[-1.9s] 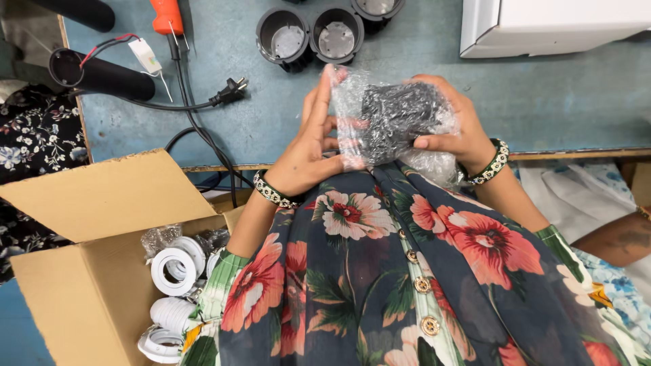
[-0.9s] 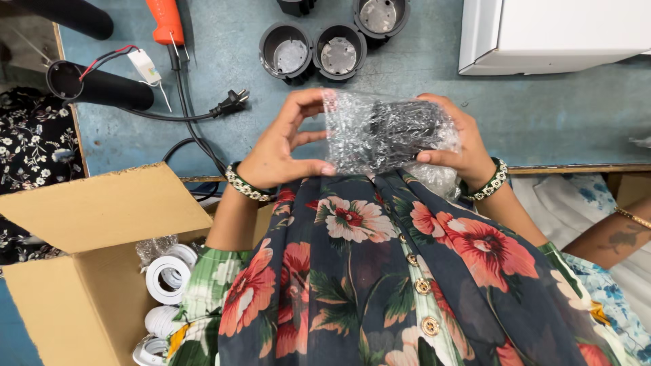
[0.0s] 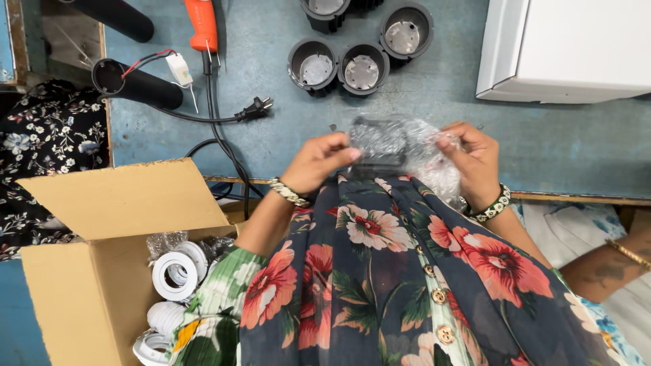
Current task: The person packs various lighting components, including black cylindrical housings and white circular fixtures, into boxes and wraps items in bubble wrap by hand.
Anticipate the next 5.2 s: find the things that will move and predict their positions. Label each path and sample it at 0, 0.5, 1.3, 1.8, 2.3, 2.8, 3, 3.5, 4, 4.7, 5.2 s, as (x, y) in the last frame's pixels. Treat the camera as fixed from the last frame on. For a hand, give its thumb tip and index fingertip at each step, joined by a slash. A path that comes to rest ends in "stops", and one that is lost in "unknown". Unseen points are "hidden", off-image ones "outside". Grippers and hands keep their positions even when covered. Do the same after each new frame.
black cylindrical housing: (378, 145) outside outside outside (231, 74) stops
black cylindrical housing: hidden hidden hidden hidden hidden hidden hidden hidden (238, 291) (249, 265) (152, 290)
clear bubble wrap: (407, 145) (431, 96) (452, 73) (451, 71) (443, 74) (375, 150) (355, 167) (319, 204) (304, 194) (320, 174) (328, 185)
bubble wrap pouch: hidden hidden hidden hidden hidden hidden hidden hidden (238, 291) (195, 290) (149, 288)
stuffed plastic wad: (439, 178) (444, 154) (459, 128) (458, 122) (453, 125) (419, 171) (403, 182) (348, 206) hidden hidden hidden
left hand: (354, 153)/(352, 158) (260, 12)/(247, 4) outside outside (364, 26)/outside (347, 136)/(338, 89) (300, 167)/(297, 135) (256, 251)/(244, 229) (199, 302)/(197, 294) (261, 257)/(257, 260) (140, 302)/(144, 289)
right hand: (442, 140)/(442, 138) (477, 115)/(467, 119) (495, 91)/(482, 94) (495, 85)/(482, 87) (486, 86)/(474, 89) (414, 135)/(413, 138) (394, 151)/(393, 154) (335, 184)/(346, 182) (328, 198)/(315, 194) (333, 178)/(326, 173) (322, 193)/(325, 189)

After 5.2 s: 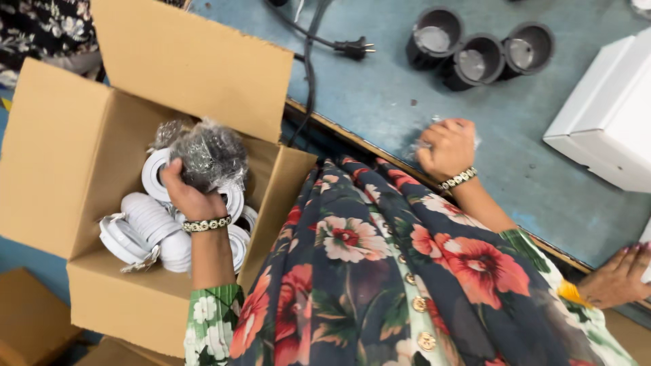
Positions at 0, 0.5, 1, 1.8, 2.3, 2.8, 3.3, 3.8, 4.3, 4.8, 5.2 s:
black cylindrical housing: (211, 158) (432, 140) (506, 158) (491, 175) (488, 162) (477, 166) (475, 165) (470, 165) (468, 167) (460, 165) (464, 157)
clear bubble wrap: (432, 140) (457, 183) (507, 205) (502, 216) (508, 213) (502, 216) hidden hidden hidden hidden hidden
bubble wrap pouch: (214, 153) (442, 144) (524, 162) (508, 181) (493, 169) (463, 161) (462, 159) (459, 161) (450, 160) (455, 164) (462, 158)
left hand: (181, 165)/(189, 153) (428, 146)/(431, 126) (495, 205)/(506, 149) (460, 182)/(459, 170) (444, 193)/(436, 194) (441, 164)/(430, 137) (405, 139)/(407, 135) (418, 140)/(414, 134) (411, 131)/(404, 128) (422, 147)/(414, 126) (408, 163)/(417, 145)
right hand: (421, 145)/(426, 143) (465, 157)/(433, 117) (524, 181)/(499, 125) (504, 202)/(493, 141) (514, 197)/(508, 134) (480, 196)/(490, 138) (472, 195)/(491, 139) (467, 200)/(487, 142) (467, 197)/(482, 140) (457, 198)/(477, 140) (458, 189)/(481, 134)

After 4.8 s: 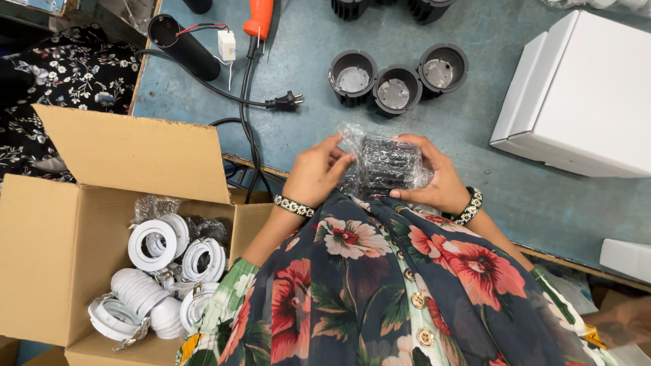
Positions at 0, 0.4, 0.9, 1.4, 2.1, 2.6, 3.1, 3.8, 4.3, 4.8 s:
black cylindrical housing: (390, 166) (393, 158) (379, 161) (368, 143) (416, 15) (393, 42) stops
black cylindrical housing: hidden hidden hidden hidden hidden hidden hidden hidden (233, 242) (248, 232)
clear bubble wrap: hidden hidden (419, 195) (417, 177) (472, 150) (460, 146) (365, 184) (338, 176) (367, 180) (365, 178)
bubble wrap pouch: (376, 163) (375, 155) (375, 154) (394, 147) (417, 150) (406, 151) hidden hidden hidden hidden
bubble wrap pouch: hidden hidden hidden hidden hidden hidden hidden hidden (232, 240) (248, 232)
stuffed plastic wad: hidden hidden hidden (418, 180) hidden hidden hidden hidden (397, 177) (400, 173)
left hand: (353, 156)/(346, 141) (335, 169)/(342, 154) (366, 163)/(374, 157) (357, 151)/(360, 150) (408, 43)/(412, 33) (354, 88)/(353, 80) (348, 210)/(338, 171) (233, 223)/(226, 215) (251, 243)/(244, 240) (240, 228)/(240, 239)
right hand: (393, 195)/(396, 141) (393, 187)/(400, 136) (400, 179)/(399, 131) (437, 140)/(427, 144) (444, 149)/(456, 154) (439, 141)/(449, 147) (384, 146)/(387, 157) (336, 179)/(343, 163) (360, 187)/(362, 169) (358, 181)/(361, 165)

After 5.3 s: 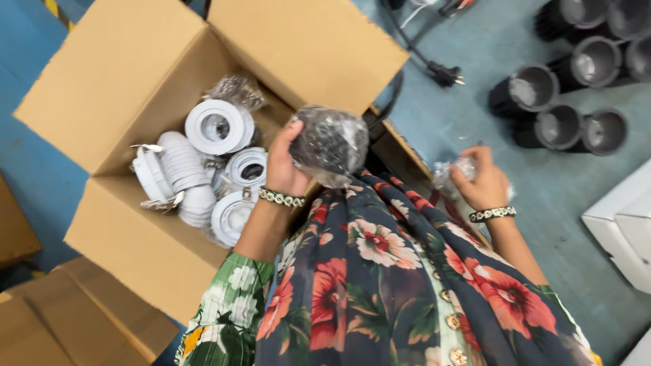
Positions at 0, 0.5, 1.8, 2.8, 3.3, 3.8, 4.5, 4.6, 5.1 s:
black cylindrical housing: (330, 142) (489, 176) (497, 192) (455, 151) (519, 167) (517, 8) (506, 62) stops
clear bubble wrap: (458, 175) (469, 220) hidden (509, 213) (507, 221) (524, 208) (429, 173) (409, 170) (381, 157)
bubble wrap pouch: (332, 145) (481, 170) (483, 187) (452, 154) (509, 167) (506, 182) hidden hidden hidden
stuffed plastic wad: hidden hidden hidden (513, 221) (504, 224) (522, 232) (481, 201) (475, 197) (444, 174)
left hand: (297, 125)/(312, 114) (472, 225)/(482, 173) (455, 173)/(460, 172) (424, 149)/(428, 140) (478, 181)/(475, 169) (494, 30)/(486, 16) (286, 102)/(291, 93) (230, 124)/(236, 117) (249, 158)/(240, 152)
right hand: (449, 170)/(462, 156) (488, 197)/(465, 149) (476, 223)/(502, 170) (545, 198)/(539, 197) (528, 191)/(516, 184) (556, 209)/(554, 215) (447, 181)/(466, 167) (426, 175)/(441, 161) (378, 180)/(403, 149)

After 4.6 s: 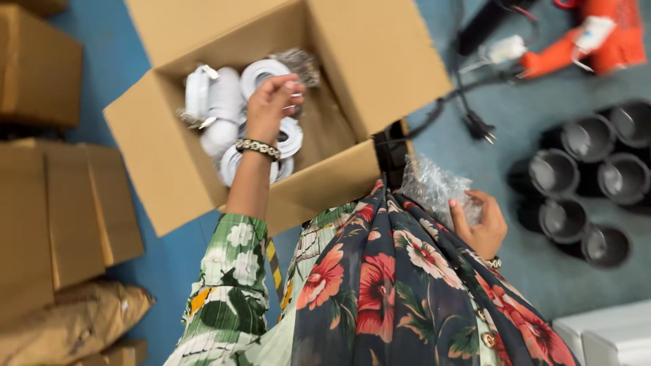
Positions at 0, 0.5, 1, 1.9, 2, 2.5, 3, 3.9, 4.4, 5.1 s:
clear bubble wrap: (437, 190) (414, 169) (423, 169) (428, 170) (426, 170) (425, 170) (426, 169) (425, 177) (464, 190) (483, 158)
stuffed plastic wad: (486, 235) (472, 207) (484, 205) (487, 211) (484, 208) (485, 208) (482, 207) (421, 219) (457, 235) (501, 254)
white ring fixtures: (264, 78) (264, 78) (263, 94) (330, 137) (324, 141) (326, 121) stops
clear plastic bag: (297, 64) (297, 64) (297, 64) (297, 64) (297, 64) (297, 64) (304, 96) (476, 129) (555, 178) (560, 121)
left hand: (290, 86)/(296, 82) (284, 125)/(277, 117) (279, 127)/(276, 111) (356, 143)/(342, 153) (356, 146)/(340, 158) (284, 106)/(284, 87) (301, 99)/(309, 101) (420, 172)/(436, 139) (453, 234)/(489, 171) (478, 167)/(483, 127)
right hand: (452, 200)/(470, 193) (404, 189)/(437, 170) (419, 189)/(443, 174) (422, 187)/(444, 176) (420, 187)/(442, 175) (421, 186)/(442, 175) (420, 182)/(438, 173) (446, 186)/(434, 156) (483, 200)/(464, 174) (537, 281)/(539, 280)

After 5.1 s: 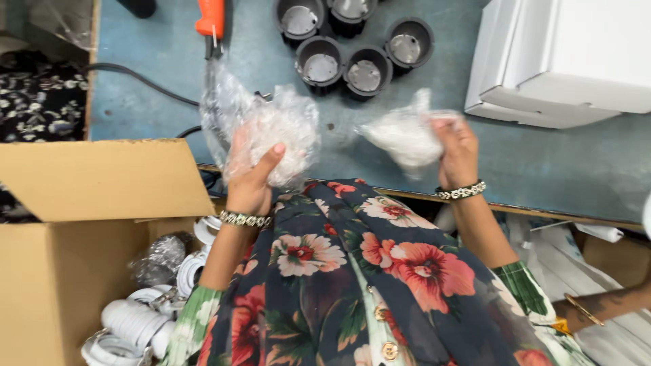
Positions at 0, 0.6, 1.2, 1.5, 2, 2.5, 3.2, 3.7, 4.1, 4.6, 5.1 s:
clear bubble wrap: (280, 137) (309, 133) (285, 149) (289, 157) (272, 145) (291, 157) (289, 137) (300, 162) (313, 163) (289, 160) (301, 140)
stuffed plastic wad: (407, 137) (383, 148) stops
clear plastic bag: (224, 102) (230, 107) (212, 140) (229, 137) (202, 141) (251, 137) (227, 118) (215, 154) (122, 186) (220, 133) (243, 132)
left hand: (279, 151)/(256, 121) (299, 153)/(278, 111) (267, 175)/(257, 139) (280, 172)/(272, 140) (272, 168)/(255, 129) (302, 158)/(292, 141) (288, 127)/(297, 108) (248, 150)/(241, 138) (157, 153)/(150, 149) (262, 161)/(263, 149) (296, 167)/(284, 149)
right hand: (438, 125)/(437, 123) (369, 159)/(380, 133) (341, 149)/(327, 150) (339, 154)/(327, 156) (344, 118)/(342, 113) (306, 196)/(294, 187) (288, 172)/(287, 115) (302, 174)/(296, 145) (319, 168)/(310, 145) (292, 161)/(284, 135) (319, 131)/(304, 132)

